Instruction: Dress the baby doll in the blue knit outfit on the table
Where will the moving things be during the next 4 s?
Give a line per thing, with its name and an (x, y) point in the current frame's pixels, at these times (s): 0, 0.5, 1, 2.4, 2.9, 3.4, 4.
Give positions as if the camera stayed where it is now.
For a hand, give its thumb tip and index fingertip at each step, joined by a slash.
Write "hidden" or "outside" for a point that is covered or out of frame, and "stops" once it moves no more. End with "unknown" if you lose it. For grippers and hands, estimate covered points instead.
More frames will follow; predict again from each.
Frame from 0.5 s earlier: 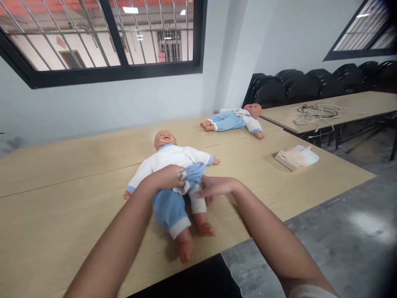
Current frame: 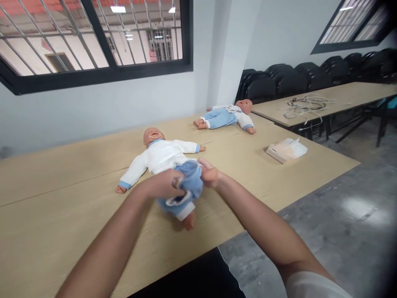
baby doll in white top: (171, 174) (171, 168) (172, 163) (173, 160) (173, 159) (175, 159) (177, 157)
blue knit outfit: (185, 187) (192, 198) (195, 195) (195, 178) (189, 177) (192, 176) (196, 185)
left hand: (184, 191)/(183, 190) (198, 207)/(195, 204) (196, 193)/(198, 194) (191, 177)/(197, 170) (188, 175)/(188, 164) (190, 179)/(188, 170) (195, 169)/(191, 161)

